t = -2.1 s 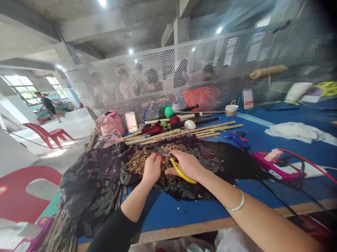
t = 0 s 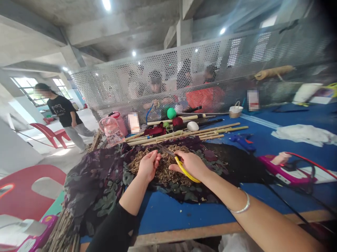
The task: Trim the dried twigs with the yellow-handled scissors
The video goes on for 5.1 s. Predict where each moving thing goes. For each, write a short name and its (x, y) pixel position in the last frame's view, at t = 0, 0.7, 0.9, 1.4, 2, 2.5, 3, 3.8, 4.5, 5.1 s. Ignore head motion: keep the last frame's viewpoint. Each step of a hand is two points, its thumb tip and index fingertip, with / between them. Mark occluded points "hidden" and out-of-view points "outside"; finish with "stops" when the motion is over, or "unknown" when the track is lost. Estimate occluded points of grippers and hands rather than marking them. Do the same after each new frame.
yellow-handled scissors: (178, 161) (178, 161) (177, 161) (175, 162) (174, 163) (174, 164) (176, 162) (180, 158) (181, 155) (181, 156)
left hand: (157, 151)/(157, 152) (157, 154)/(157, 151) (155, 153)/(154, 152) (160, 154)/(159, 155) (165, 157)/(162, 159) (163, 157)/(160, 158) (155, 152)/(157, 153) (159, 159)/(157, 155) (186, 194)/(185, 194) (195, 203)/(196, 202)
right hand: (170, 165)/(174, 155) (170, 165)/(174, 155) (170, 165)/(174, 155) (168, 169)/(172, 154) (166, 171)/(170, 154) (167, 171)/(172, 158) (169, 166)/(174, 156) (173, 161)/(177, 151) (175, 158)/(178, 149) (174, 158)/(178, 149)

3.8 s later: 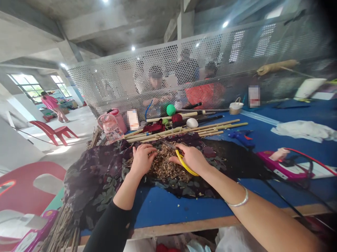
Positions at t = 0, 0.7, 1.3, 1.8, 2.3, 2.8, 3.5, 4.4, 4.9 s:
yellow-handled scissors: (178, 154) (180, 151) (180, 151) (180, 150) (175, 156) (173, 159) stops
left hand: (157, 155)/(155, 151) (183, 188)/(183, 189) (192, 197)/(193, 196) (180, 173)/(180, 177) (160, 148)/(160, 150) (163, 151)/(165, 153) stops
right hand: (171, 157)/(175, 147) (173, 153)/(177, 145) (173, 153)/(176, 145) (174, 153)/(177, 145) (168, 163)/(172, 147) (166, 166)/(169, 149) stops

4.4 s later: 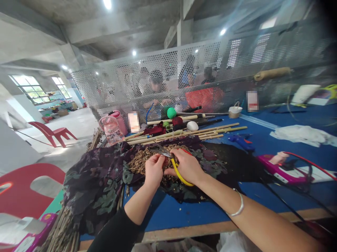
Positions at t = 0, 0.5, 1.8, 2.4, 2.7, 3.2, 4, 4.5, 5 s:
yellow-handled scissors: (173, 162) (173, 162) (174, 162) (181, 154) (180, 154) (180, 155) stops
left hand: (165, 155)/(167, 156) (163, 153)/(165, 156) (159, 155)/(161, 159) (164, 174)/(164, 170) (160, 177)/(164, 174) (156, 159)/(157, 160) (151, 160)/(152, 159) (149, 160)/(148, 158) (147, 157)/(149, 154)
right hand: (166, 169)/(170, 153) (166, 168)/(170, 152) (168, 167)/(172, 154) (174, 157)/(177, 147) (174, 158)/(177, 148) (173, 158)/(176, 149) stops

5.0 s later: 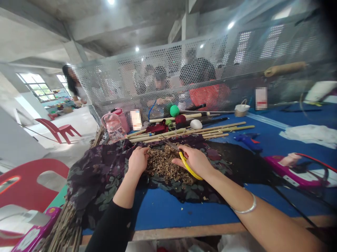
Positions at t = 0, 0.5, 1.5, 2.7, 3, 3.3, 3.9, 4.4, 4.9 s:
left hand: (149, 155)/(150, 152) (154, 166)/(156, 166) (159, 167)/(159, 165) (154, 151)/(158, 149) (158, 153)/(157, 147) (172, 178)/(169, 163) (156, 155)/(157, 157) (155, 154)/(155, 153) (155, 152)/(158, 151)

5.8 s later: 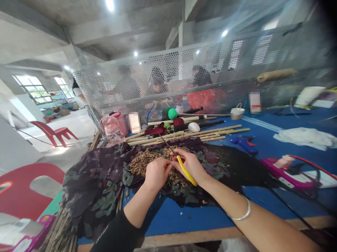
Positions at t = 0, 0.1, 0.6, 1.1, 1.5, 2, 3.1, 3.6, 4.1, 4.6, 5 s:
yellow-handled scissors: (179, 159) (181, 157) (181, 157) (176, 163) (177, 165) (175, 165) (178, 161) stops
left hand: (171, 165)/(173, 164) (172, 164)/(174, 163) (166, 155)/(168, 157) (165, 156)/(165, 154) (166, 157)/(167, 156) (166, 157)/(167, 158) (159, 168)/(162, 169) (155, 162)/(157, 160) (161, 167)/(168, 168) (164, 173)/(168, 173) (163, 173)/(166, 169)
right hand: (173, 162)/(170, 153) (174, 161)/(172, 153) (172, 161)/(173, 151) (168, 173)/(170, 153) (168, 174)/(170, 154) (167, 174)/(171, 156) (171, 162)/(174, 151) stops

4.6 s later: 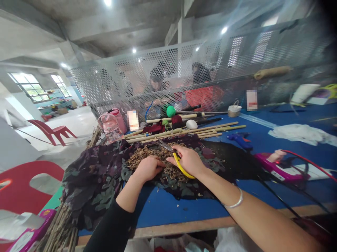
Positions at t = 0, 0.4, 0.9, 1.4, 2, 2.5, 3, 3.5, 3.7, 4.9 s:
left hand: (162, 168)/(166, 168) (161, 168)/(164, 165) (164, 169)/(165, 167) (159, 157)/(160, 158) (161, 150)/(160, 151) (165, 154)/(164, 153) stops
right hand: (168, 159)/(172, 148) (169, 158)/(171, 148) (169, 158)/(171, 149) (170, 158)/(172, 148) (167, 165)/(171, 149) (166, 169)/(169, 151) (166, 169)/(171, 156) stops

